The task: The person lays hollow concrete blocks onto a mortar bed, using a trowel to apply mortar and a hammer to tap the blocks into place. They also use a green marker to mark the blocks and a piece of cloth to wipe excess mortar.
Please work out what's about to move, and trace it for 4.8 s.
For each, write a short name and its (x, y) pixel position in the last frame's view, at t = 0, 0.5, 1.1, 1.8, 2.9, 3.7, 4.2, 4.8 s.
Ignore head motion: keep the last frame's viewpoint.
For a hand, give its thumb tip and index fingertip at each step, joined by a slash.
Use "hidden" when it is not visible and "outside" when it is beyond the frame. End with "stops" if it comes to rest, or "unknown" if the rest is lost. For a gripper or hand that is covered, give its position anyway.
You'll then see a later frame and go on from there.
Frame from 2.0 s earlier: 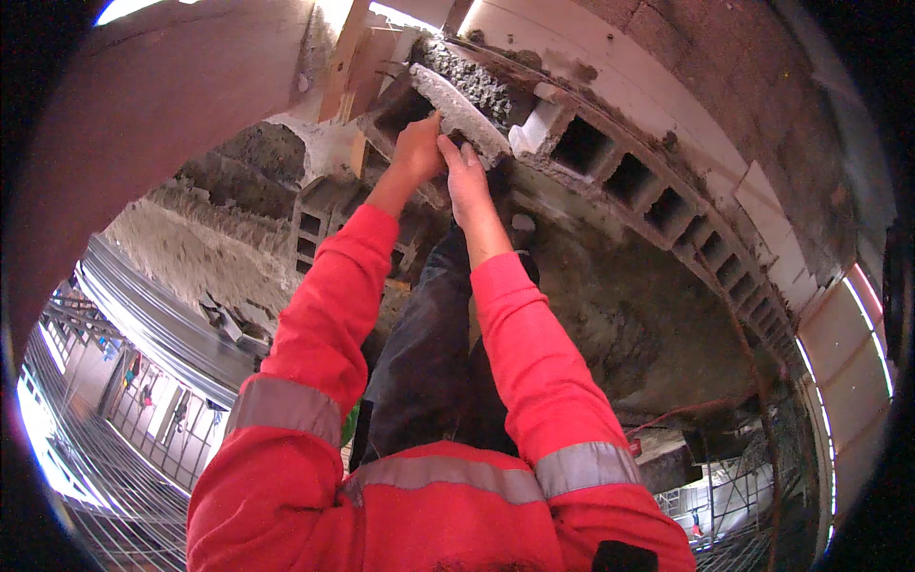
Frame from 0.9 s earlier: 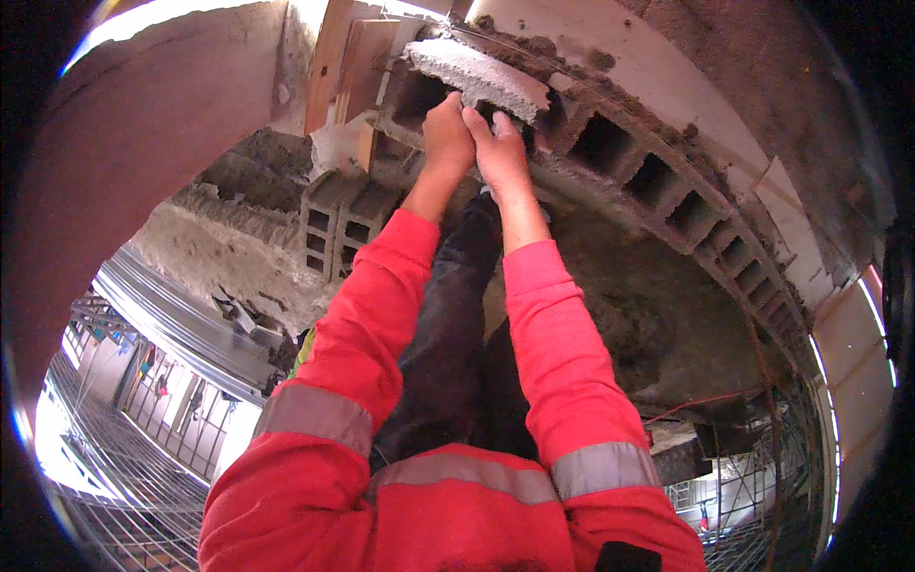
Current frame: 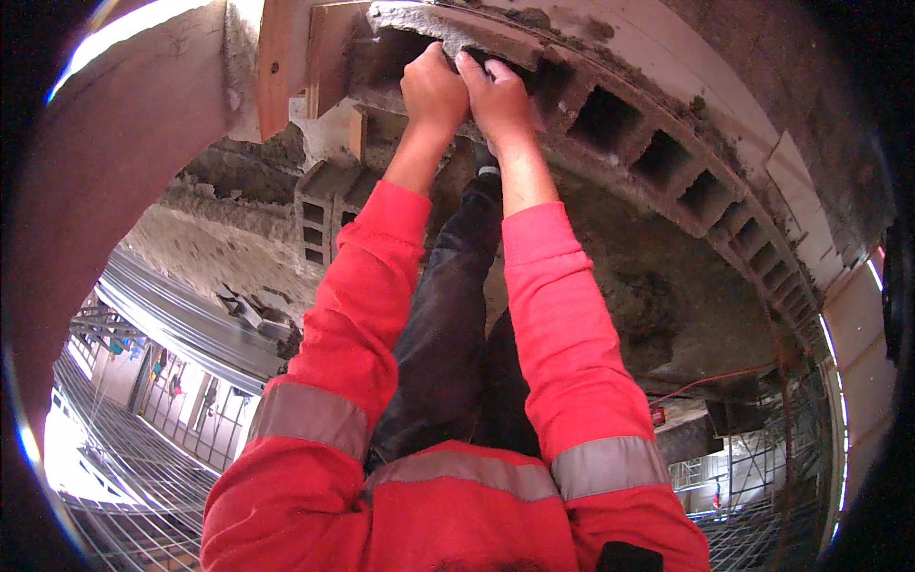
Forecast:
cut hollow concrete block: (446, 66) (463, 61) (462, 58) (467, 61) (452, 56) stops
left hand: (465, 56)/(450, 63) (479, 45)/(466, 53) (495, 70)/(472, 53) (431, 78)/(425, 84) (419, 81)/(427, 87) (426, 80)/(433, 83) (423, 82)/(430, 87) (423, 77)/(431, 79)
right hand: (463, 57)/(472, 69) (480, 44)/(483, 46) (451, 36)/(470, 47) (456, 42)/(476, 60) (441, 44)/(459, 64) (446, 42)/(465, 58) (447, 44)/(461, 62) (447, 39)/(467, 57)

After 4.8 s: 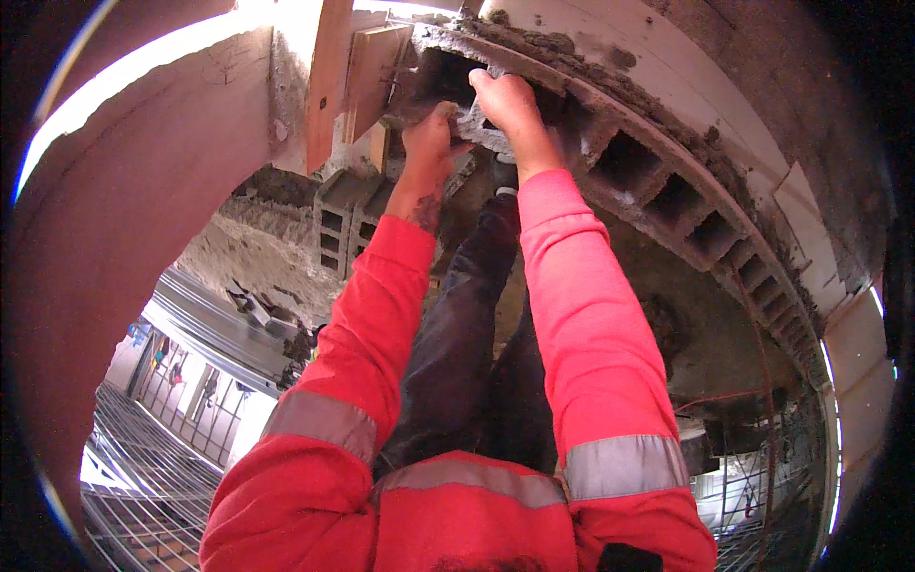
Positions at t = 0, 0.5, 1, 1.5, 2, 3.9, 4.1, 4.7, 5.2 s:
right hand: (474, 70)/(492, 86) (470, 72)/(490, 87) (470, 74)/(490, 84) (467, 71)/(488, 83) (461, 104)/(513, 95) (481, 98)/(513, 96) (462, 77)/(497, 93) (466, 96)/(479, 112) (472, 89)/(487, 105)

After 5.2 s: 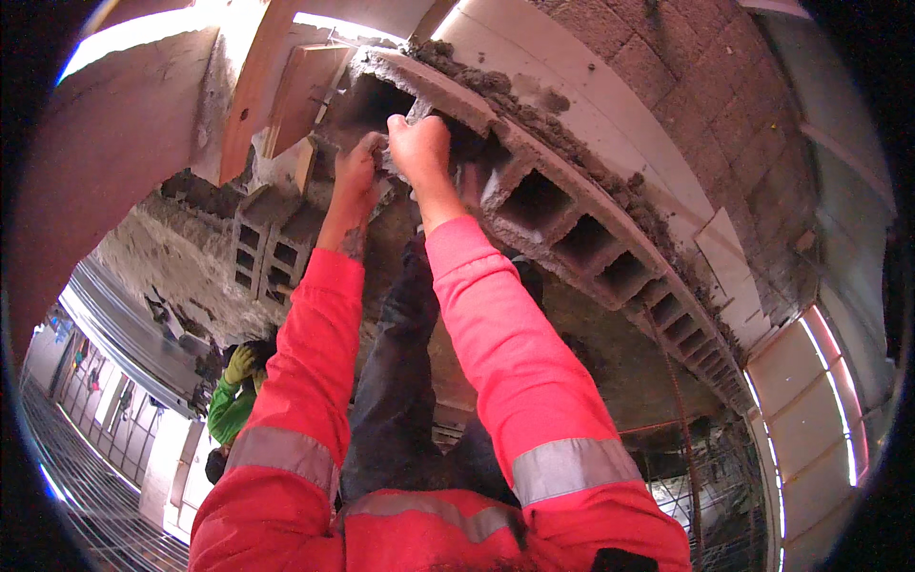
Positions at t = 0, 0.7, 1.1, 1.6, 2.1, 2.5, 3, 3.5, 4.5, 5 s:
cut hollow concrete block: (409, 122) (413, 117) (420, 108) (433, 110) (426, 113) (441, 100) (432, 106) (430, 115) (398, 191) (381, 286)
left hand: (376, 139)/(385, 140) (386, 128)/(392, 126) (403, 133)/(388, 130) (419, 166)/(396, 142) (418, 160)/(413, 128) (440, 148)/(429, 136) (388, 141)/(379, 122) (406, 142)/(371, 146) (387, 220)/(373, 207) (414, 422)/(399, 411)
right hand: (400, 116)/(412, 135) (406, 112)/(423, 124) (405, 112)/(409, 117) (426, 110)/(425, 110) (424, 111)/(424, 111) (427, 113)/(430, 112) (420, 117)/(428, 116) (411, 131)/(414, 127) (388, 208)/(395, 189) (385, 309)/(392, 293)

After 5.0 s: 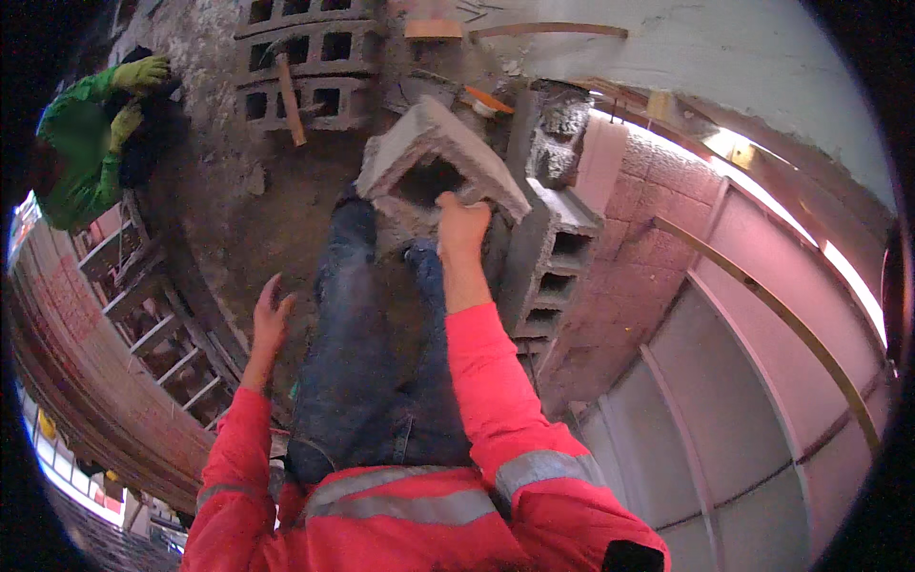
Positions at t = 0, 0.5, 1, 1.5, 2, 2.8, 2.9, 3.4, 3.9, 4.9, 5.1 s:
cut hollow concrete block: (437, 174) (390, 144) (337, 73) (343, 70) (426, 178) (474, 169) stops
left hand: (291, 300)/(279, 275) (270, 311)/(266, 295) (263, 295)/(262, 282) (261, 317)/(260, 306) (253, 312)/(253, 298) (244, 298)/(245, 289) (242, 299)/(242, 290) (263, 287)/(269, 277) (302, 270)/(305, 253) (232, 273)/(252, 267) (239, 292)/(254, 285)
right hand: (444, 196)/(454, 193) (407, 164)/(419, 158) (345, 81)/(361, 87) (354, 74)/(365, 76) (433, 185)/(440, 192) (476, 177)/(482, 186) (468, 171)/(473, 180) (401, 275)/(416, 273) (347, 336)/(351, 335) (269, 328)/(273, 327) (299, 375)/(301, 375)

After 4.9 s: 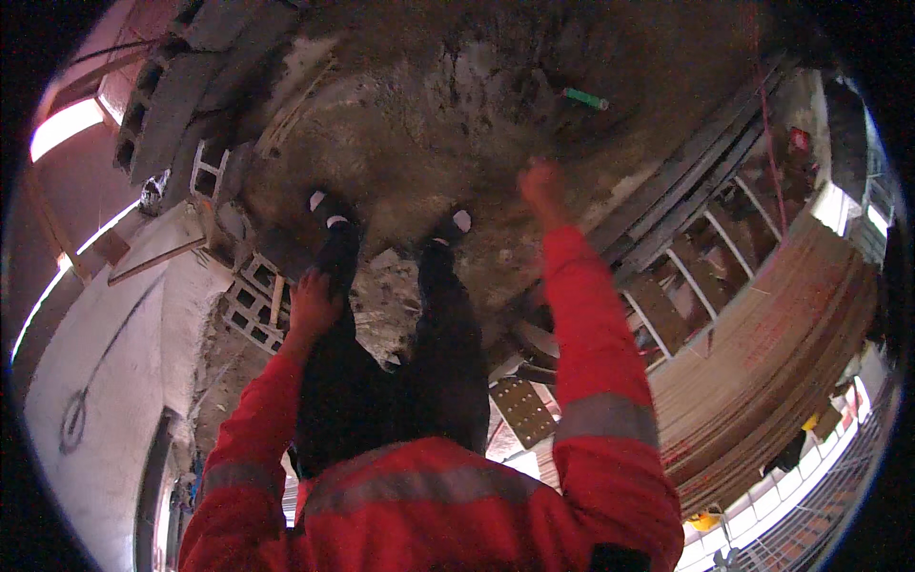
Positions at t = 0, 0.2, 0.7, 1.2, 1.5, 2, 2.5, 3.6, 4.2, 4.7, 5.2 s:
green-handled trowel: (566, 93) (592, 95) (561, 172) (545, 166) (572, 153) (483, 232) (486, 144) (519, 156) (511, 141) (544, 133) (493, 225)
left hand: (336, 292)/(324, 273) (364, 275)/(355, 257) (360, 257)/(355, 239) (349, 242)/(344, 225) (344, 243)/(339, 224) (347, 227)/(346, 208) (347, 235)/(346, 214) (453, 241)/(451, 224) (437, 252)/(433, 240) stops
right hand: (521, 176)/(532, 168) (595, 98)/(601, 94) (554, 183)/(566, 182) (542, 170)/(554, 177) (558, 158)/(574, 158) (455, 252)/(463, 250) (490, 132)/(485, 135) (500, 170)/(508, 174) (511, 139)/(507, 142) (531, 132)/(547, 139) (477, 244)/(487, 242)

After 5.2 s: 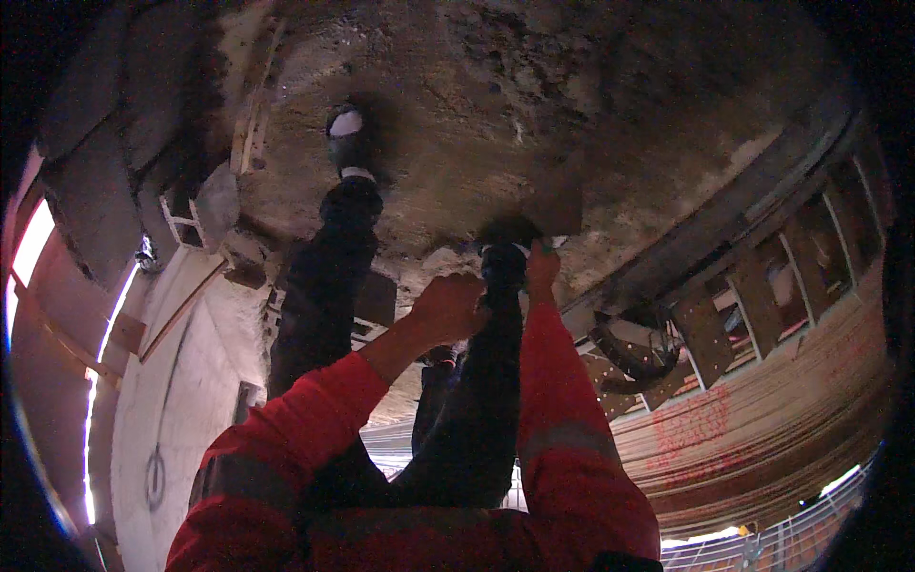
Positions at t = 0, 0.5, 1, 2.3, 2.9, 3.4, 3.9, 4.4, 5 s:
green-handled trowel: (552, 214) (569, 112) (517, 54) (538, 294) (527, 269) (483, 273) (443, 308) (428, 283) (398, 284)
left hand: (487, 314)/(476, 294) (474, 313)/(466, 288) (477, 311)/(474, 278) (345, 236)/(344, 220) (367, 254)/(366, 243) (355, 238)/(353, 225) (366, 239)/(365, 227) (357, 239)/(359, 227) (355, 238)/(354, 226)
right hand: (534, 239)/(547, 232) (551, 112)/(558, 118) (512, 80)/(536, 84) (527, 290)/(516, 288) (515, 271)/(496, 266) (470, 284)/(459, 285) (430, 305)/(414, 300) (412, 287)/(391, 279) (388, 292)/(367, 283)

